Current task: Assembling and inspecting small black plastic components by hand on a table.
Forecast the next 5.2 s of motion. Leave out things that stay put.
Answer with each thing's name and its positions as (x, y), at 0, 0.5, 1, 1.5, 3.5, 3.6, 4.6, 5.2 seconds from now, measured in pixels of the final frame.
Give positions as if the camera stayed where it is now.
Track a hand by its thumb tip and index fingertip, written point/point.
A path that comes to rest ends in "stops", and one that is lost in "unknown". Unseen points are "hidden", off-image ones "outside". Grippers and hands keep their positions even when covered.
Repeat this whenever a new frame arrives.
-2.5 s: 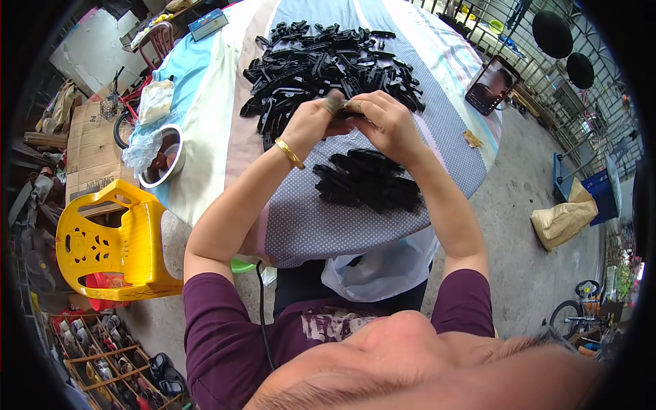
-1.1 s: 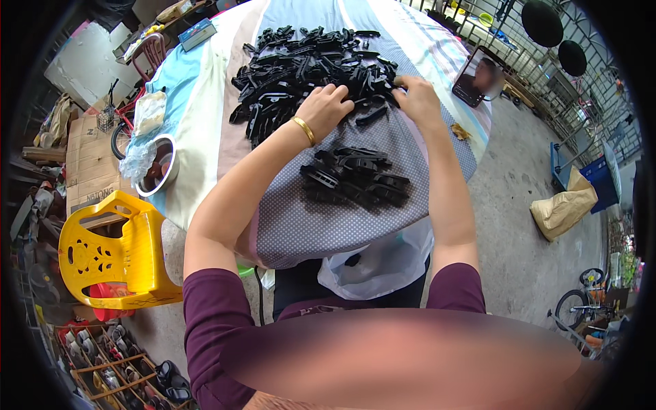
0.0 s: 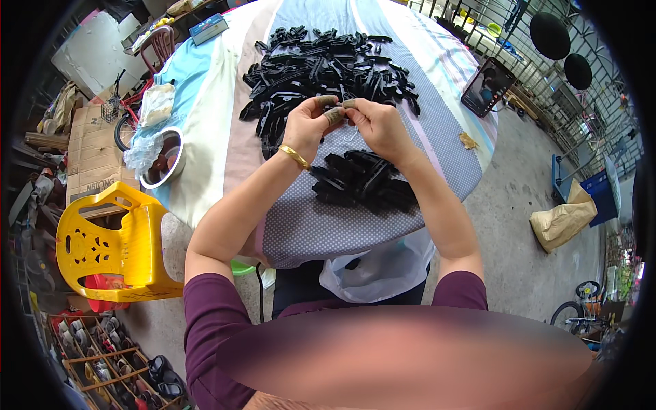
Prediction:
black plastic clip: (336, 107) (348, 106) (355, 123) (361, 140) stops
left hand: (337, 109)/(335, 100) (343, 110)/(342, 94) (383, 133)/(376, 124) (357, 105)/(358, 99) (358, 121)/(369, 110) (358, 118)/(369, 108) (344, 109)/(339, 97) (353, 120)/(352, 104)
right hand: (349, 112)/(346, 105) (352, 123)/(353, 103) (405, 104)/(415, 98) (390, 88)/(389, 74) (405, 91)/(408, 86) (405, 93)/(407, 87) (354, 117)/(351, 103) (363, 110)/(361, 97)

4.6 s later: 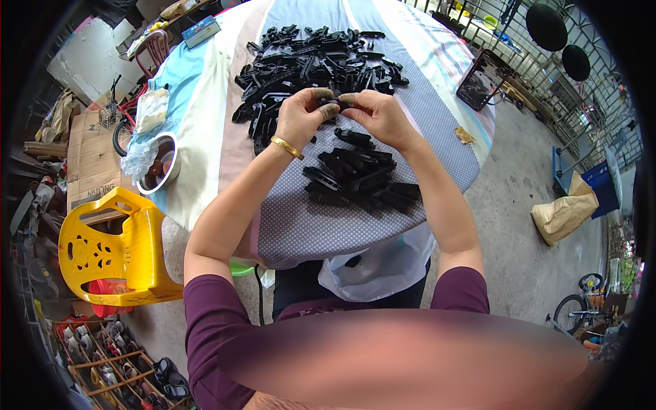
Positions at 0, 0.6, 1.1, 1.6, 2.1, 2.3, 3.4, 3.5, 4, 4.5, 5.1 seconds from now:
bunch of black plastic clips: (361, 180) (361, 180) (361, 180) (361, 180) (361, 180) (361, 180) (361, 180) (361, 180) (380, 189) (415, 243) hidden
black plastic clip: hidden hidden hidden (360, 123) (338, 116) (339, 110) (344, 106) (345, 106) hidden hidden hidden
left hand: (335, 107)/(330, 95) (344, 118)/(344, 102) (373, 109)/(371, 96) (353, 130)/(352, 117) (336, 126)/(335, 112) (336, 120)/(333, 107) (336, 114)/(337, 92) (338, 116)/(339, 93) (378, 164)/(380, 146) (420, 242)/(423, 219) (387, 206)/(393, 194)
right hand: (346, 115)/(343, 100) (355, 107)/(353, 94) (394, 91)/(395, 78) (386, 106)/(391, 87) (350, 121)/(339, 100) (346, 118)/(345, 108) (345, 122)/(345, 102) (347, 121)/(348, 105) (368, 182)/(377, 132) (411, 244)/(420, 201) (418, 240)/(425, 225)

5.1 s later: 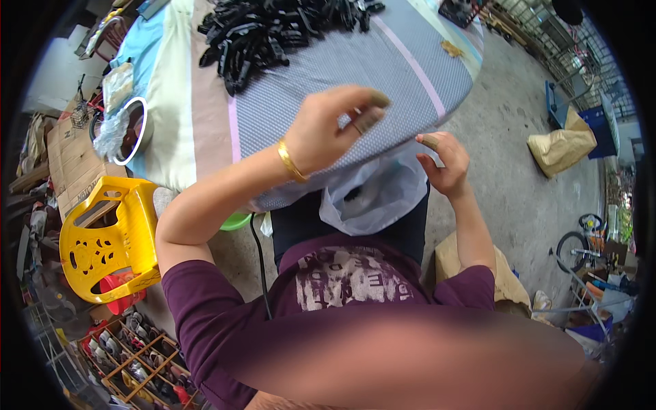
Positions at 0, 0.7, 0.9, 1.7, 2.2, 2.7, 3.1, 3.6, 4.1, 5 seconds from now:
black plastic clip: hidden hidden hidden (312, 45) (284, 30) (277, 36) (288, 34) (286, 33) (329, 94) (329, 94)
left hand: (375, 114)/(380, 102) (290, 53)/(282, 37) (302, 49)/(298, 24) (285, 67)/(288, 58) (269, 36)/(278, 30) (272, 47)/(277, 25) (278, 36)/(278, 20) (285, 40)/(284, 18) (317, 71)/(320, 51) (289, 39)/(281, 18)
right hand: (414, 156)/(420, 138) (333, 19)/(349, 12) (316, 24)/(329, 20) (325, 53)/(318, 43) (298, 25)/(281, 26) (294, 31)/(283, 32) (286, 37)/(286, 16) (292, 53)/(294, 38) (336, 29)/(344, 16) (330, 21)/(340, 19)

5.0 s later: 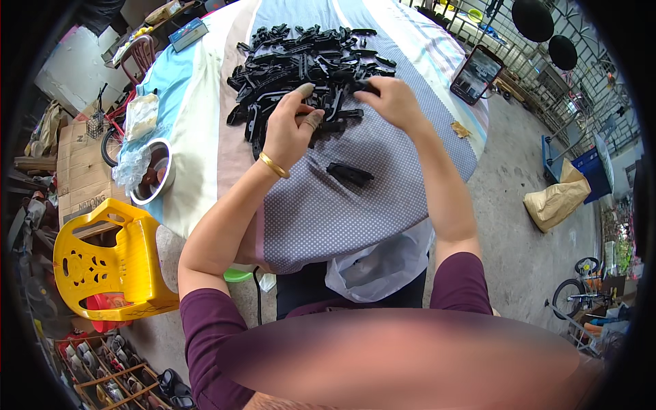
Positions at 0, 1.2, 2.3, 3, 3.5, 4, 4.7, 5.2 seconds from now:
black plastic clip: (364, 88) (326, 116) (354, 193) stops
black plastic clip: hidden hidden (339, 123) (329, 98) (320, 112) (326, 114) (353, 158) (353, 158)
left hand: (320, 115)/(315, 91) (316, 116)/(317, 101) (303, 95)/(305, 84) (315, 82)/(317, 82) (315, 115)/(316, 101) (312, 121)/(317, 93) (297, 96)/(305, 80) (282, 105)/(282, 89)
right hand: (357, 100)/(366, 97) (321, 127)/(319, 99) (339, 132)/(333, 120) (333, 105)/(331, 92) (321, 123)/(322, 105) (328, 132)/(326, 109) (352, 122)/(352, 109) (340, 109)/(339, 96)

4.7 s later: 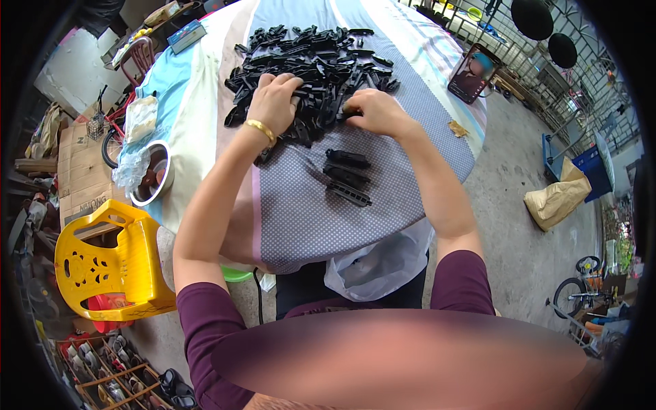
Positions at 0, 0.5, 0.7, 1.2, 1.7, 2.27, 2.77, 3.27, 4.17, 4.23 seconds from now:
black plastic clip: (348, 113) (343, 104) (339, 102) (312, 116) (312, 113) (318, 116) (346, 164) (346, 164) hidden hidden
left hand: (293, 97)/(301, 81) (278, 107)/(279, 90) (273, 105)/(276, 98) (293, 93)/(299, 98) (307, 115)/(307, 104) (317, 125)/(315, 104) (318, 122)/(320, 113) (282, 88)/(278, 74) (278, 90)/(282, 86) (283, 94)/(287, 90)
right hand: (348, 122)/(348, 109) (335, 109)/(334, 97) (328, 108)/(330, 98) (319, 123)/(313, 106) (318, 124)/(318, 110) (325, 129)/(318, 109) (331, 124)/(332, 107) (349, 121)/(347, 104) (331, 123)/(326, 114) (332, 112)/(324, 104)

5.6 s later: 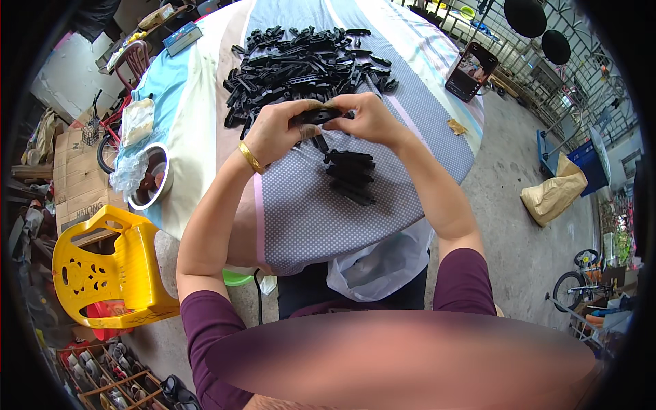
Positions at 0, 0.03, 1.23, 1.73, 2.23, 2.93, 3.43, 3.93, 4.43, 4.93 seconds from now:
black plastic clip: hidden hidden (331, 106) (321, 113) (321, 109) (345, 155) stops
black plastic clip: hidden hidden hidden hidden hidden hidden (310, 103) (309, 109) (318, 112) (325, 111)
left hand: (314, 127)/(318, 106) (315, 132)/(318, 111) (275, 89)/(274, 80) (307, 107)/(316, 105) (316, 112)/(313, 92) (343, 156)/(349, 145) (310, 109)/(316, 101) (304, 108)/(311, 105) (308, 102)/(320, 112) (316, 121)/(318, 103)
right hand: (328, 124)/(330, 108) (331, 115)/(330, 101) (319, 119)/(323, 102) (315, 124)/(308, 91) (323, 127)/(316, 103) (339, 112)/(349, 102) (329, 105)/(327, 100) (361, 101)/(356, 86) (322, 113)/(324, 97) (325, 118)/(328, 97)

